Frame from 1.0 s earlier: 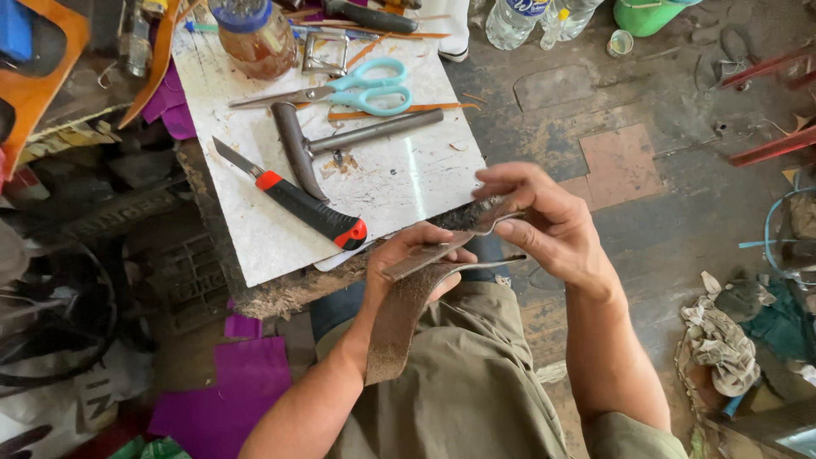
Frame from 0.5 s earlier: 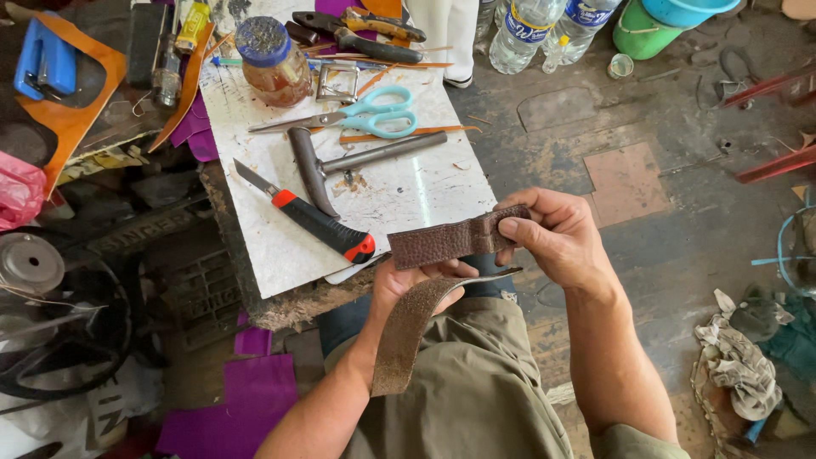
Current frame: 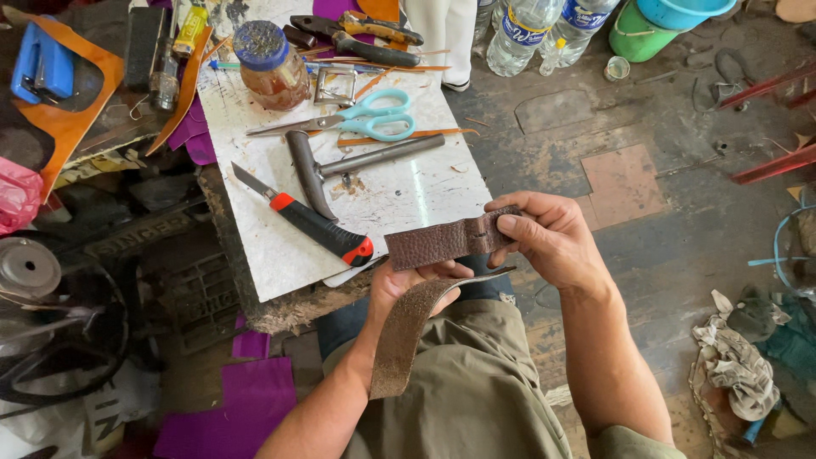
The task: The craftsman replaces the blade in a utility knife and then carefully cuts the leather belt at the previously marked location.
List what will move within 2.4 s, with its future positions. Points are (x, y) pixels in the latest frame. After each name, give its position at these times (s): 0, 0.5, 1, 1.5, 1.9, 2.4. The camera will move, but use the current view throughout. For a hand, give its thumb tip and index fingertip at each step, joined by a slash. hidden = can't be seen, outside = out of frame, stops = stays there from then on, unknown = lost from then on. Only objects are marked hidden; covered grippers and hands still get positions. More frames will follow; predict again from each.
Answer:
short brown leather piece: (454, 238) (457, 210) (308, 92) (313, 79) stops
long brown leather strap: (408, 312) (408, 332) (425, 360) (463, 306) (447, 268) (428, 258)
black and red utility knife: (305, 218) (305, 218) (305, 218) (309, 208) (418, 113) (392, 97)
left hand: (454, 293)/(450, 267) (464, 307)/(451, 274) (420, 364)/(443, 348) (466, 292)/(486, 266) (444, 245)/(462, 230) (417, 235)/(440, 223)
right hand: (503, 229)/(489, 217) (501, 198)/(489, 187) (312, 139)/(318, 95) (333, 234)/(338, 208) (419, 155)/(429, 114) (395, 143)/(404, 103)

